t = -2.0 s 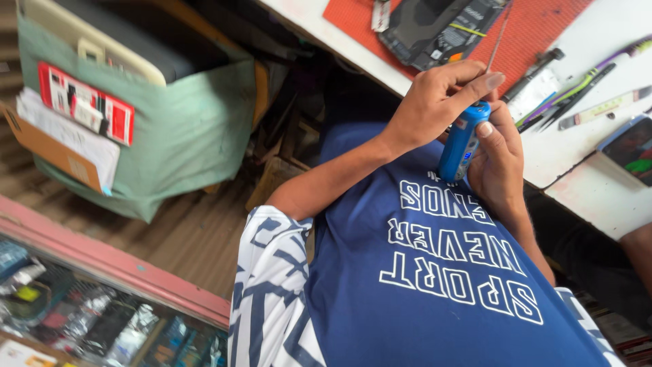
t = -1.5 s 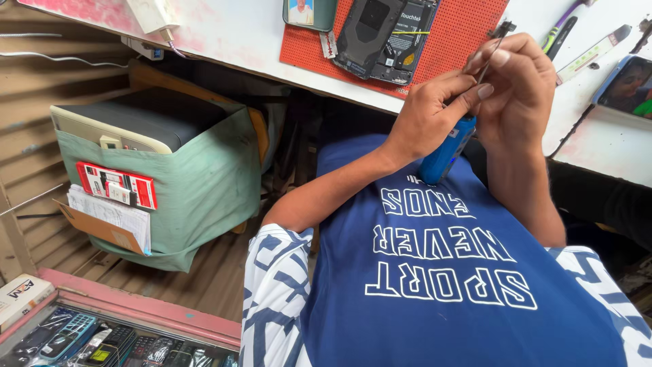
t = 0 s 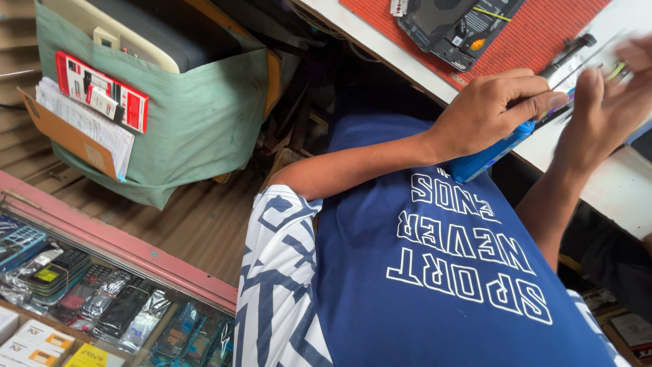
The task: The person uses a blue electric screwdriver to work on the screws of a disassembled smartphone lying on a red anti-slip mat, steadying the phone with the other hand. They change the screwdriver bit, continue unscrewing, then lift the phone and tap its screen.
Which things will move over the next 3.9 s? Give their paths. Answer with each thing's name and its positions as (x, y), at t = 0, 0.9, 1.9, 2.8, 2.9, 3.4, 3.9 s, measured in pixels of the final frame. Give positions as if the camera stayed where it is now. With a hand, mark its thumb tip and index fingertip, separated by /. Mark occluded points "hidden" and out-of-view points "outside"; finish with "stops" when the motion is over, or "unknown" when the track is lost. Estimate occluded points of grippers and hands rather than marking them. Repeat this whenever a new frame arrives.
blue electric screwdriver: (493, 149) (518, 38) (533, 16) (529, 12) (530, 11) (530, 14) (529, 18)
left hand: (557, 105)/(541, 108) (394, 27)/outside (409, 39)/(428, 21) stops
right hand: (590, 87)/(598, 67) (510, 53)/(531, 28) (532, 39)/(549, 13) (530, 34)/(545, 7) (531, 34)/(546, 9) (532, 36)/(548, 13) (532, 38)/(547, 16)

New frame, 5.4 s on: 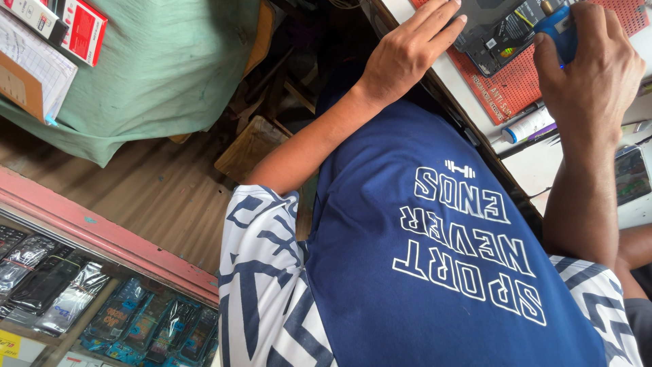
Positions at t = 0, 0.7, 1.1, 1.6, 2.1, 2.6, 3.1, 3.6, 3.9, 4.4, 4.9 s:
blue electric screwdriver: (560, 34) (545, 44) (541, 43) (540, 45) (535, 48) (532, 50) (535, 46) (533, 49) (537, 44) (533, 47) (540, 47)
right hand: (554, 58)/(576, 37) (536, 62)/(556, 41) (535, 58)/(555, 38) (535, 61)/(553, 42) (530, 66)/(548, 43) (527, 67)/(545, 44) (532, 64)/(548, 43) (528, 65)/(545, 44) (531, 62)/(548, 43) (529, 65)/(546, 44) (536, 65)/(554, 43)

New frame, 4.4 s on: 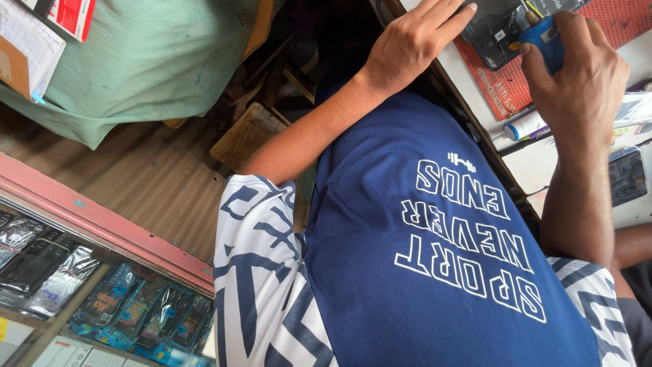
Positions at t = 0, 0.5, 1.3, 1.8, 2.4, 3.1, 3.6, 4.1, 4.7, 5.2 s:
blue electric screwdriver: (546, 43) (554, 42) (553, 42) (547, 45) (566, 32) (575, 26) (561, 32) (552, 45) (547, 51) (534, 45)
left hand: (441, 19)/(467, 4) (441, 21)/(467, 5) (441, 20)/(466, 5) (441, 20)/(466, 6) (445, 20)/(467, 7) (445, 18)/(469, 5) (442, 21)/(468, 7) (434, 27)/(478, 12) (436, 28)/(477, 18) (434, 27)/(475, 19)
right hand: (541, 61)/(560, 39) (548, 61)/(569, 40) (547, 60)/(565, 42) (538, 62)/(556, 44) (565, 53)/(578, 18) (573, 47)/(584, 10) (560, 49)/(577, 20) (532, 54)/(564, 27) (529, 60)/(562, 29) (514, 53)/(543, 32)

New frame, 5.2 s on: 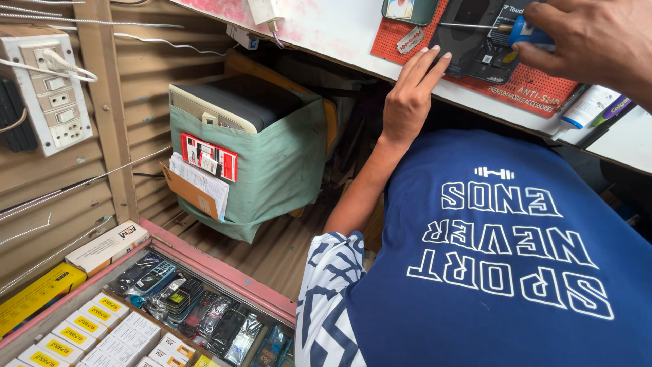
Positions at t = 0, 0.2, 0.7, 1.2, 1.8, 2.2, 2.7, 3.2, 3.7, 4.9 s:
blue electric screwdriver: (534, 34) (530, 38) (526, 46) (535, 38) (535, 40) (529, 42) (527, 47) (517, 60) (523, 53) (524, 43)
right hand: (517, 50)/(537, 19) (520, 55)/(536, 21) (517, 60)/(532, 28) (522, 53)/(540, 25) (521, 55)/(540, 28) (521, 57)/(534, 27) (520, 61)/(537, 31) (514, 75)/(527, 43) (514, 70)/(530, 41) (516, 59)/(533, 27)

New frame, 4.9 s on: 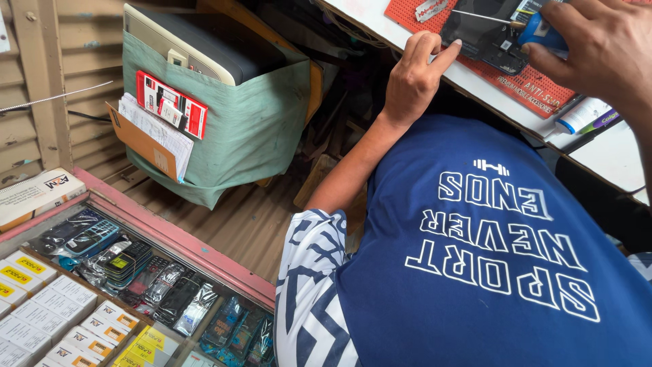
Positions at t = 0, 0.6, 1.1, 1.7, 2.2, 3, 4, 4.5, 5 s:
blue electric screwdriver: (544, 36) (555, 60) (493, 121) (485, 142) (488, 142) (482, 148) (590, 5) outside outside
left hand: (441, 50)/(458, 38) (442, 25)/(437, 20) (449, 43)/(448, 51) (523, 73)/(518, 78) (529, 80)/(523, 83) (517, 83)/(513, 87) (462, 61)/(458, 7) (478, 55)/(489, 6) (478, 54)/(492, 7)
right hand: (532, 52)/(556, 19) (540, 68)/(567, 44) (505, 105)/(486, 95) (573, 51)/(569, 43) (574, 33)/(569, 42) outside/(587, 1) (568, 13)/outside outside outside

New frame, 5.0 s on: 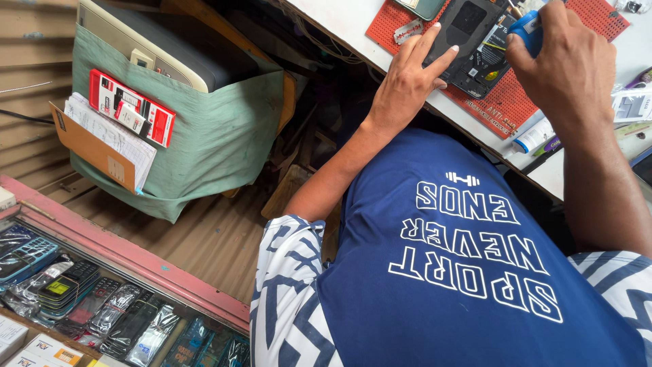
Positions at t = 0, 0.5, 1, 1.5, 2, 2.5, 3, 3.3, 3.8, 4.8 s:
blue electric screwdriver: (529, 34) (523, 42) (518, 45) (489, 83) (481, 81) (480, 89) (482, 86) (487, 81) (486, 79) (482, 81)
right hand: (517, 41)/(547, 37) (511, 48)/(540, 46) (505, 50)/(534, 43) (487, 52)/(504, 57) (484, 45)/(494, 53) (479, 57)/(493, 64) (481, 55)/(494, 59) (487, 50)/(499, 56) (487, 48)/(496, 51) (482, 51)/(493, 54)

